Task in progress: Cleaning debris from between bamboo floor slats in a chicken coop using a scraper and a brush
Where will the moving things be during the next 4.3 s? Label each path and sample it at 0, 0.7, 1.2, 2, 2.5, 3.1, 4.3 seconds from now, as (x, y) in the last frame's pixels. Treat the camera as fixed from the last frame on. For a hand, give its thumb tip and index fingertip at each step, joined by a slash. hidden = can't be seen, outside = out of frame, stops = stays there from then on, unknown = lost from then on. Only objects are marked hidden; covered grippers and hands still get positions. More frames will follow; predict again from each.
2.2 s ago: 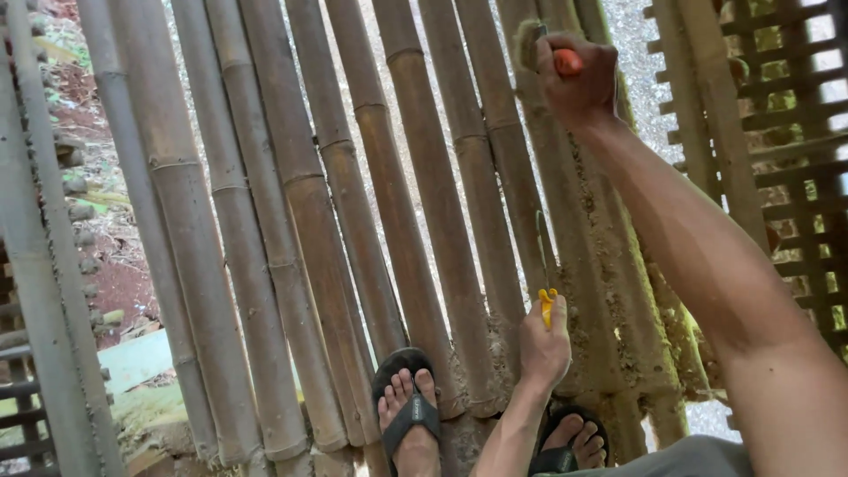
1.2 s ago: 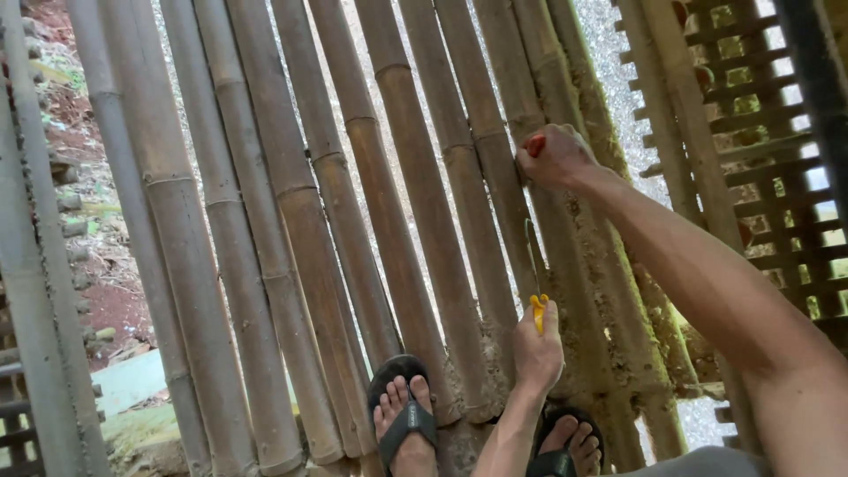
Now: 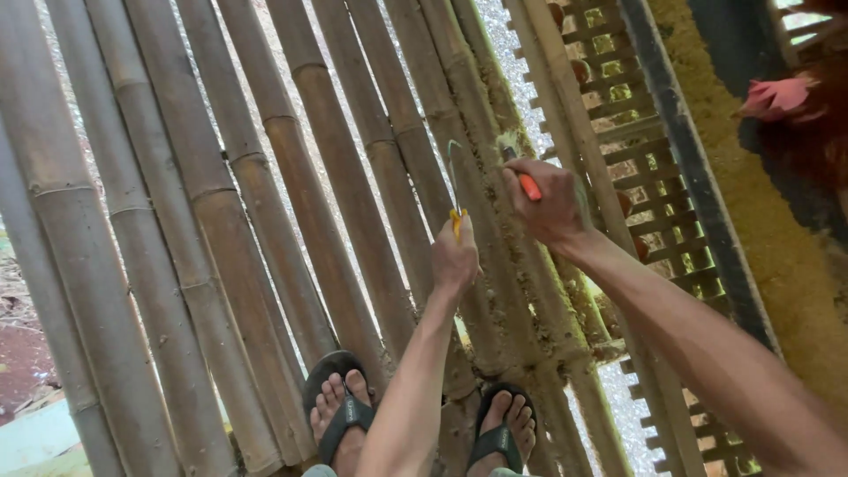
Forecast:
yellow-handled metal hook scraper: (456, 212) (490, 217) (510, 251) (524, 278) (527, 290) (485, 241) (482, 239)
orange-handled paintbrush: (515, 166) (530, 159) (529, 164) (521, 177) (522, 184) (526, 177) (540, 209)
left hand: (467, 218)/(473, 235) (497, 227)/(492, 236) (525, 262)/(519, 268) (538, 287)/(533, 297) (539, 303)/(531, 308) (496, 245)/(504, 261) (493, 246)/(500, 258)
right hand: (503, 175)/(503, 174) (520, 167)/(517, 167) (519, 168)/(515, 167) (511, 188)/(510, 188) (511, 196)/(512, 197) (518, 187)/(518, 191) (528, 223)/(539, 233)

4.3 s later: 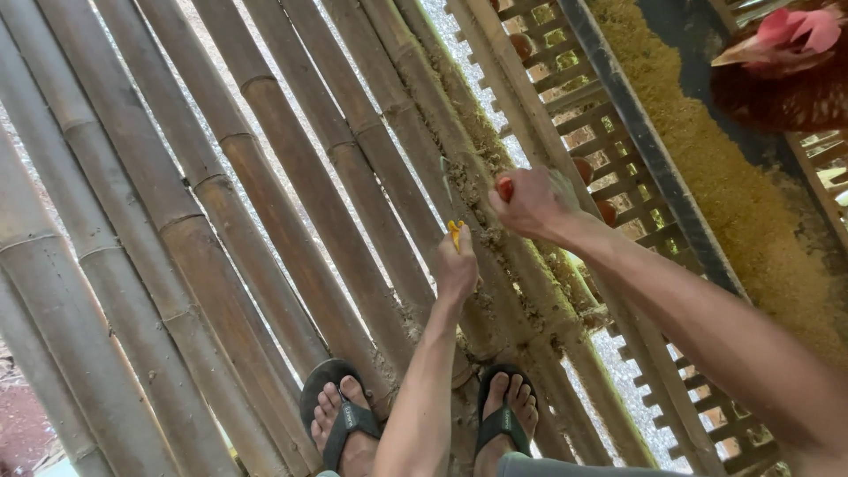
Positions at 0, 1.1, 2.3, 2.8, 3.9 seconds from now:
yellow-handled metal hook scraper: (453, 224) (480, 243) (457, 227) (468, 236) (513, 294)
orange-handled paintbrush: (505, 187) (493, 231) (492, 200) (492, 176) (474, 163)
left hand: (464, 229)/(475, 241) (497, 252)/(499, 261) (466, 234)/(474, 249) (478, 246)/(482, 257) (522, 313)/(511, 316)
right hand: (496, 202)/(507, 211) (488, 246)/(489, 243) (485, 210)/(483, 208) (491, 194)/(490, 193) (473, 178)/(471, 180)

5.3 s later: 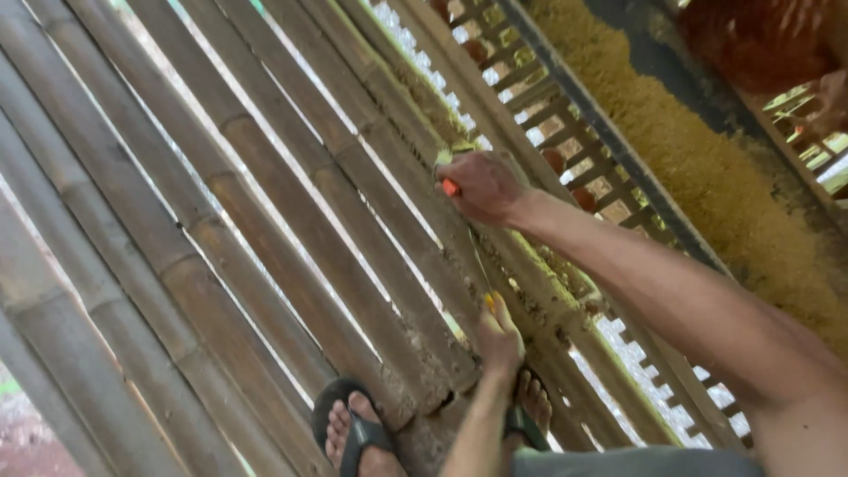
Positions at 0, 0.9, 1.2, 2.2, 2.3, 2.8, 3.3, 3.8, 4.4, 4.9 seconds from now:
yellow-handled metal hook scraper: (489, 297) (449, 242) (467, 264) (411, 206) (392, 177) (396, 172) (428, 191) (434, 196) (449, 212) (472, 238)
orange-handled paintbrush: (445, 176) (451, 162) (452, 156) (460, 180) (459, 181) (459, 182) (464, 186) (466, 192) (468, 197) (472, 197)
left hand: (497, 296)/(493, 299) (446, 245)/(473, 267) (466, 269)/(493, 289) (407, 198)/(430, 219) (389, 172)/(412, 192) (403, 169)/(409, 187) (432, 214)/(428, 210) (450, 218)/(432, 201) (456, 237)/(448, 226) (470, 254)/(468, 253)
right hand: (451, 187)/(454, 190) (441, 179)/(440, 177) (439, 173)/(436, 168) (460, 192)/(452, 185) (463, 193)/(452, 188) (463, 199)/(453, 193) (466, 200)/(458, 195) (468, 205)/(458, 200) (472, 213)/(464, 209) (469, 212)/(464, 209)

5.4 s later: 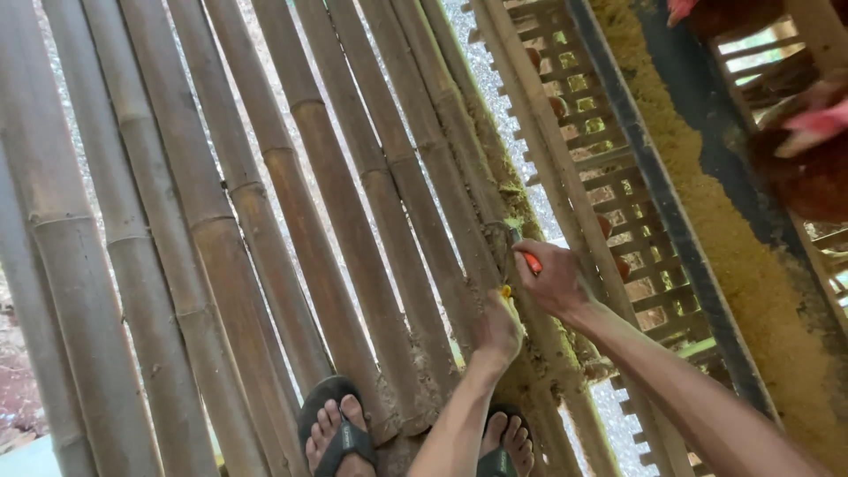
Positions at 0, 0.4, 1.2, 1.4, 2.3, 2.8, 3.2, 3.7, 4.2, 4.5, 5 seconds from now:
yellow-handled metal hook scraper: (505, 289) (462, 195) (479, 206) (500, 266) (483, 234) (472, 199) (467, 177) (471, 190) (459, 169) (453, 137) (459, 162)
orange-handled paintbrush: (522, 246) (505, 231) (505, 232) (515, 243) (516, 269) (516, 267) (512, 264) (515, 258) (515, 265) (510, 267) (507, 264)
left hand: (512, 304)/(505, 304) (473, 199)/(472, 216) (491, 214)/(490, 228) (519, 279)/(516, 293) (496, 236)/(489, 252) (483, 198)/(483, 217) (483, 172)/(473, 191) (482, 189)/(490, 218) (479, 167)/(471, 187) (476, 138)/(463, 160) (481, 164)/(467, 181)
right hand: (515, 258)/(510, 255) (504, 253)/(498, 245) (502, 254)/(502, 251) (507, 262)/(507, 257) (517, 292)/(520, 291) (513, 289)/(514, 286) (509, 286)/(514, 286) (514, 281)/(512, 279) (514, 285)/(514, 286) (511, 296)/(509, 291) (507, 289)/(506, 285)

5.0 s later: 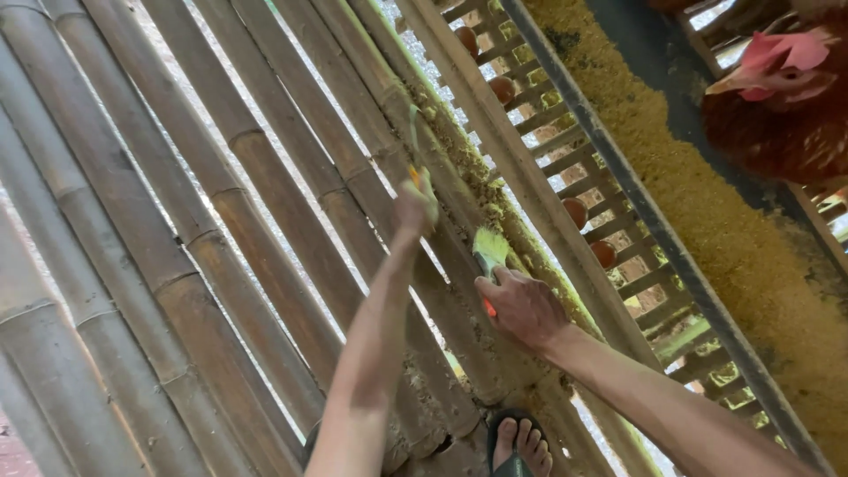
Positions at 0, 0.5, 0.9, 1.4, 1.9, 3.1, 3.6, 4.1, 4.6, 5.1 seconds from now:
yellow-handled metal hook scraper: (415, 171) (434, 146) (452, 185) (481, 239) (463, 204) (492, 281) (486, 237) (421, 151) (475, 247) (434, 167)
orange-handled paintbrush: (486, 270) (489, 272) (491, 275) (506, 295) (508, 301) (513, 324) stops
left hand: (436, 170)/(429, 187) (443, 166)/(424, 160) (462, 213)/(446, 209) (488, 260)/(474, 260) (469, 221)/(457, 222) (472, 301)/(481, 292) (487, 247)/(481, 258) (422, 167)/(424, 175) (480, 251)/(482, 272) (434, 177)/(440, 170)
right hand: (491, 298)/(490, 292) (496, 302)/(492, 295) (487, 303)/(491, 297) (507, 330)/(506, 331) (511, 326)/(512, 330) (512, 354)/(503, 351) (508, 358)/(504, 345) stops

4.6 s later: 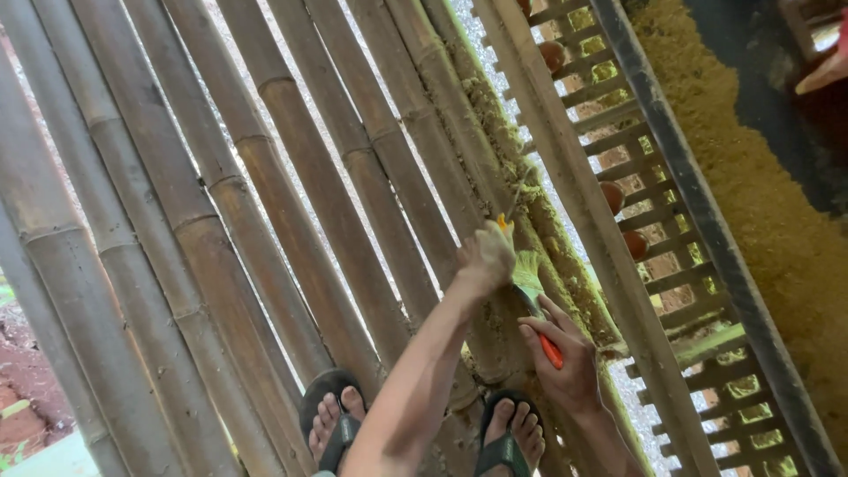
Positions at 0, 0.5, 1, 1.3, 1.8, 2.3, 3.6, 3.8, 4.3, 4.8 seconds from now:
yellow-handled metal hook scraper: (502, 221) (469, 132) (491, 246) (482, 189) (489, 219) (466, 229) (462, 156) (458, 157) (456, 157) (468, 169)
orange-handled paintbrush: (534, 306) (536, 305) (536, 304) (537, 308) (543, 305) (546, 216) (514, 231) (510, 182) (521, 175) (529, 234)
left hand: (507, 226)/(505, 248) (468, 143)/(475, 137) (487, 246)/(498, 263) (483, 204)/(474, 212) (506, 228)/(490, 239) (478, 237)/(465, 253) (473, 164)/(470, 189) (467, 167)/(455, 174) (467, 165)/(458, 193) (481, 184)/(471, 205)
right hand: (524, 332)/(519, 321) (527, 334)/(522, 323) (524, 331)/(520, 322) (524, 332)/(521, 326) (528, 331)/(524, 321) (528, 231)/(525, 229) (499, 257)/(494, 251) (500, 205)/(496, 200) (506, 193)/(506, 191) (510, 252)/(506, 245)

